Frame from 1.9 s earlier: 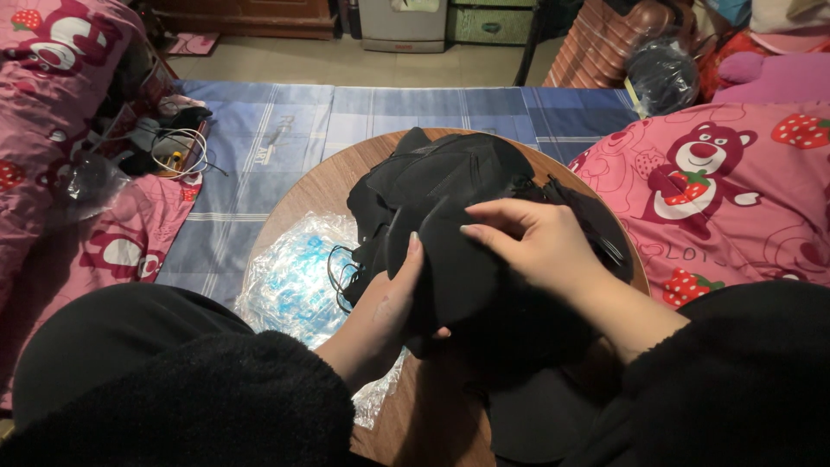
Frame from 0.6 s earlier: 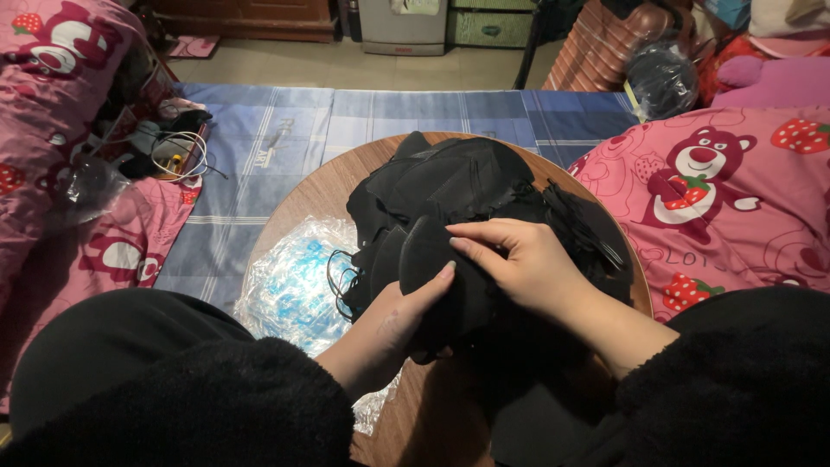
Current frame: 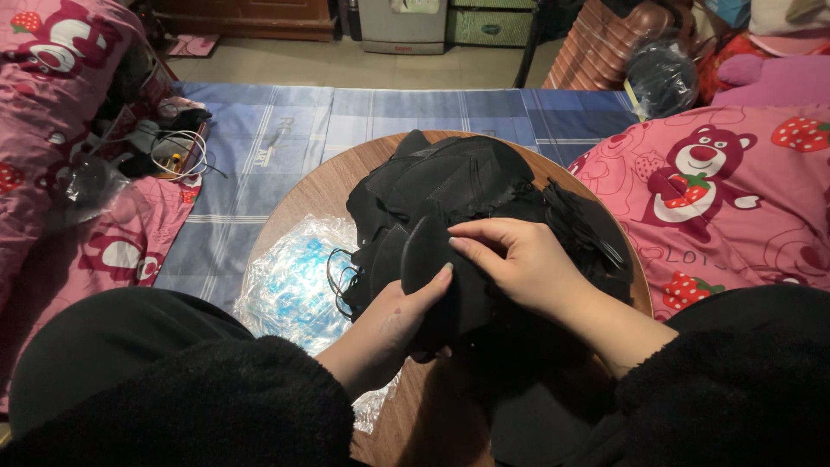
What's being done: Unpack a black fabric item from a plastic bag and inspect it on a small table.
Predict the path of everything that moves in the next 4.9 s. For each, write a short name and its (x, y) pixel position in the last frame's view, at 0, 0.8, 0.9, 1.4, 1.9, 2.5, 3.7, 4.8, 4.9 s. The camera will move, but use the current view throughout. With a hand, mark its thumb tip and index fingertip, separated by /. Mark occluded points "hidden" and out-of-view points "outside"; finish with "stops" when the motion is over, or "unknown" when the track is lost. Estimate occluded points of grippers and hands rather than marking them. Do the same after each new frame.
stack of black face masks: (444, 285) (449, 294) (448, 291) (439, 269) (449, 271) (451, 275) (421, 277) (444, 283) (444, 284)
black face mask: hidden hidden hidden (591, 224) (595, 230) (603, 223) (472, 262) hidden hidden
left hand: (453, 266)/(448, 316) (461, 290)/(450, 330) (460, 286)/(450, 331) (415, 229)/(424, 273) (449, 243)/(449, 281) (449, 249)/(451, 286) (431, 237)/(456, 282) (454, 266)/(452, 310) (453, 266)/(450, 313)
right hand: (457, 246)/(449, 236) (435, 269)/(419, 232) (445, 267)/(429, 220) (498, 253)/(491, 225) (593, 219)/(614, 230) (595, 236)/(639, 240) (474, 229)/(471, 201) (456, 246)/(446, 227) (456, 246)/(445, 227)

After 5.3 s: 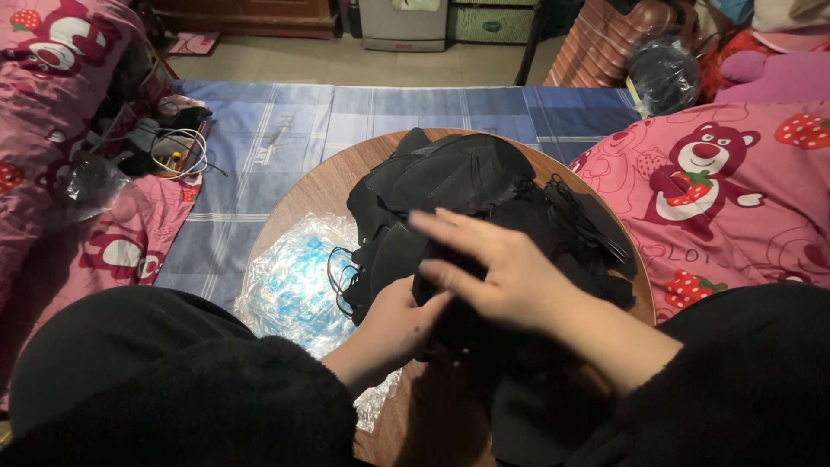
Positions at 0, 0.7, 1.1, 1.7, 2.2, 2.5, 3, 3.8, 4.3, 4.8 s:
stack of black face masks: (447, 292) (449, 273) (445, 267) (460, 281) (460, 279) (456, 277) (431, 281) (447, 282) (447, 283) (447, 293)
black face mask: hidden hidden (592, 230) (598, 226) (605, 217) (601, 178) (480, 241) hidden hidden hidden
left hand: (463, 295)/(453, 316) (444, 239)/(446, 282) (441, 236)/(445, 272) (462, 257)/(459, 290) (446, 251)/(459, 294) (439, 246)/(457, 296) (430, 233)/(447, 274) (455, 255)/(455, 299) (456, 260)/(452, 307) (461, 295)/(451, 316)
right hand: (430, 265)/(416, 219) (484, 263)/(478, 188) (547, 186)/(558, 162) (595, 221)/(622, 236) (609, 231)/(633, 237) (618, 173)/(631, 176) (495, 210)/(496, 178) (455, 241)/(446, 226) (455, 244)/(447, 230) (426, 266)/(412, 220)

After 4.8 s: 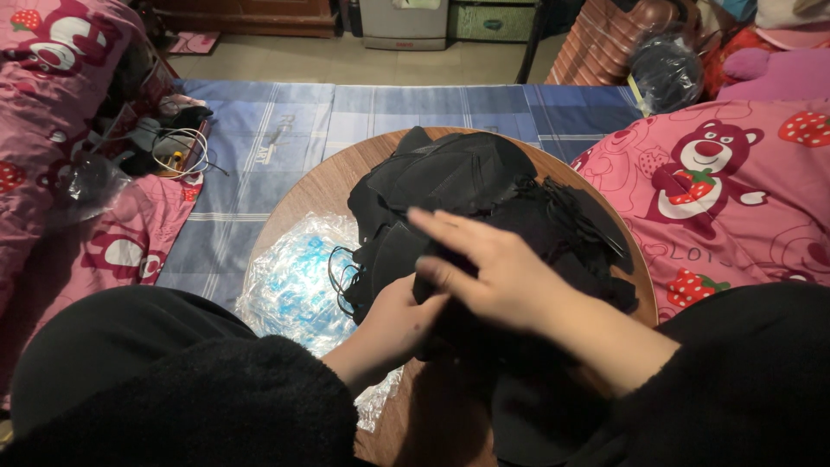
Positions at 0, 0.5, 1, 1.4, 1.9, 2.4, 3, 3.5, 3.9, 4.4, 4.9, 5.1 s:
stack of black face masks: (447, 292) (449, 289) (443, 266) (449, 271) stops
black face mask: hidden (596, 223) (596, 224) (596, 224) (595, 224) (609, 208) (599, 175) (565, 208) (556, 200) (552, 205) stops
left hand: (461, 294)/(451, 314) (458, 300)/(457, 316) (418, 224)/(425, 266) (427, 238)/(436, 275) (425, 243)/(456, 297) (427, 244)/(454, 305) (425, 240)/(450, 301) (425, 241)/(451, 302) (425, 243)/(450, 300) (426, 242)/(454, 304) (432, 243)/(452, 294) (433, 244)/(450, 289)
right hand: (426, 265)/(412, 218) (424, 274)/(409, 231) (497, 272)/(484, 224) (564, 181)/(580, 180) (599, 228)/(613, 241) (611, 221)/(635, 231) (629, 184)/(649, 166) (589, 211)/(604, 202) (589, 201)/(602, 196) (588, 200)/(597, 194) (584, 205)/(595, 194) (578, 207)/(594, 201)

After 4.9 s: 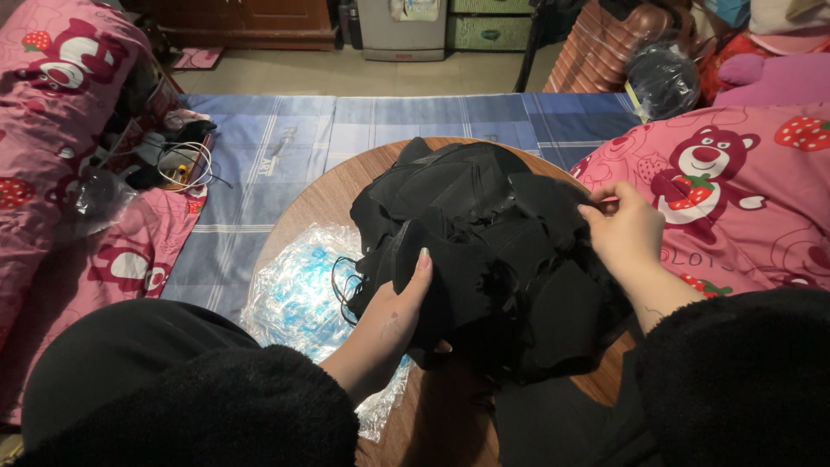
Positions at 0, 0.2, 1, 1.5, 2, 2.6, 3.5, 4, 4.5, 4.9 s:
stack of black face masks: (453, 282) (453, 281) (434, 276) (421, 284) (443, 283) (452, 298) (464, 283) (491, 262) (490, 271) (491, 273)
black face mask: (550, 213) (549, 214) (482, 250) (463, 238) hidden hidden hidden hidden hidden hidden
clear plastic bag: (311, 297) (311, 297) (311, 297) (311, 297) (311, 297) (311, 297) (311, 297) (311, 297) (326, 325) (327, 322)
left hand: (433, 251)/(453, 300) (434, 251)/(451, 295) (438, 251)/(461, 299) (426, 249)/(457, 258) (454, 268)/(458, 296) (466, 312)/(457, 322) (462, 272)/(445, 301) (330, 275)/(299, 270) (301, 284)/(268, 298) (308, 283)/(277, 300)
right hand: (583, 210)/(594, 199) (577, 213)/(593, 207) (484, 204)/(495, 193) (478, 223)/(474, 194) (456, 250)/(444, 228) (429, 281)/(417, 230) (473, 276)/(460, 225) (492, 203)/(481, 216) (480, 217)/(472, 224) (481, 222)/(475, 229)

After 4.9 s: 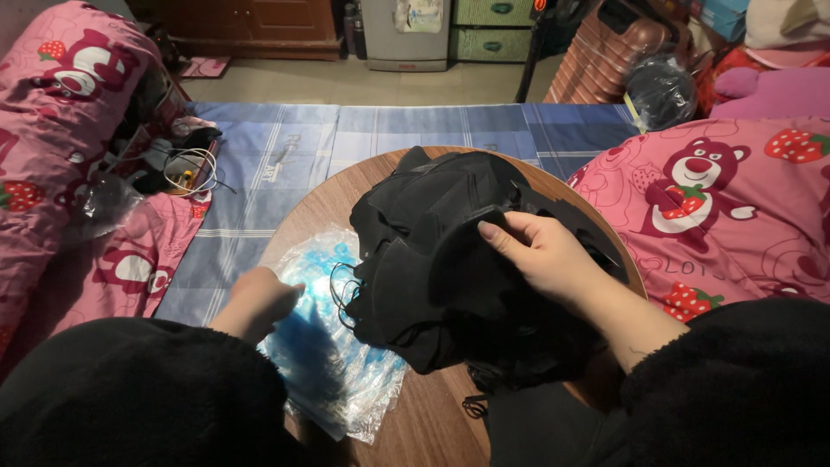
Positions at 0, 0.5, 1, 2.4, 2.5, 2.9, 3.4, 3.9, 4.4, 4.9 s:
stack of black face masks: (486, 275) (487, 275) (471, 294) (493, 327) (490, 327) (509, 333) (517, 319) (482, 304) (451, 296) (447, 305)
clear plastic bag: (327, 322) (325, 305) (338, 243) (425, 281) (422, 281) (418, 269) (420, 261) (368, 207) (422, 231) (417, 227)
left hand: (309, 285)/(279, 301) (283, 246)/(275, 264) (361, 224)/(374, 252) (386, 251)/(388, 230) (386, 250)/(385, 232) (358, 225)/(371, 232) (366, 230)/(400, 240) (350, 217)/(365, 190) (414, 260)/(435, 252) (416, 260)/(437, 240)
right hand: (477, 225)/(471, 232) (480, 229)/(477, 237) (467, 230)/(454, 240) (469, 273)/(464, 289) (470, 275)/(470, 291) (480, 283)/(492, 296) (489, 275)/(496, 288) (467, 268)/(449, 257) (440, 291)/(421, 259) (435, 274)/(427, 263)

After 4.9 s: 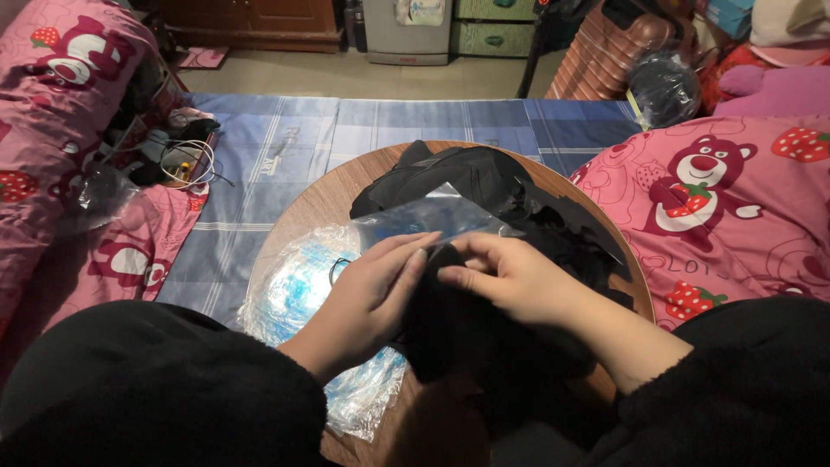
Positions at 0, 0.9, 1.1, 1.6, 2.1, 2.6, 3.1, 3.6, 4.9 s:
stack of black face masks: (451, 305) (470, 289) (467, 287) (452, 262) (467, 269) (454, 293) (423, 241) (445, 235) (441, 266)
clear plastic bag: (425, 227) (426, 228) (429, 232) (448, 256) (482, 260) (465, 290) (423, 241) (449, 222) (438, 253)
left hand: (420, 259)/(442, 239) (440, 277)/(453, 235) (434, 273)/(443, 232) (507, 329)/(524, 285) (420, 249)/(428, 242) (433, 273)/(429, 288) (374, 221)/(392, 238) (438, 249)/(441, 241) (436, 265)/(429, 271)
right hand: (439, 273)/(430, 262) (469, 225)/(453, 241) (458, 247)/(453, 246) (444, 264)/(462, 243) (454, 274)/(460, 242) (451, 303)/(444, 272) (516, 191)/(497, 205) (476, 219)/(466, 216) (472, 219)/(465, 225)

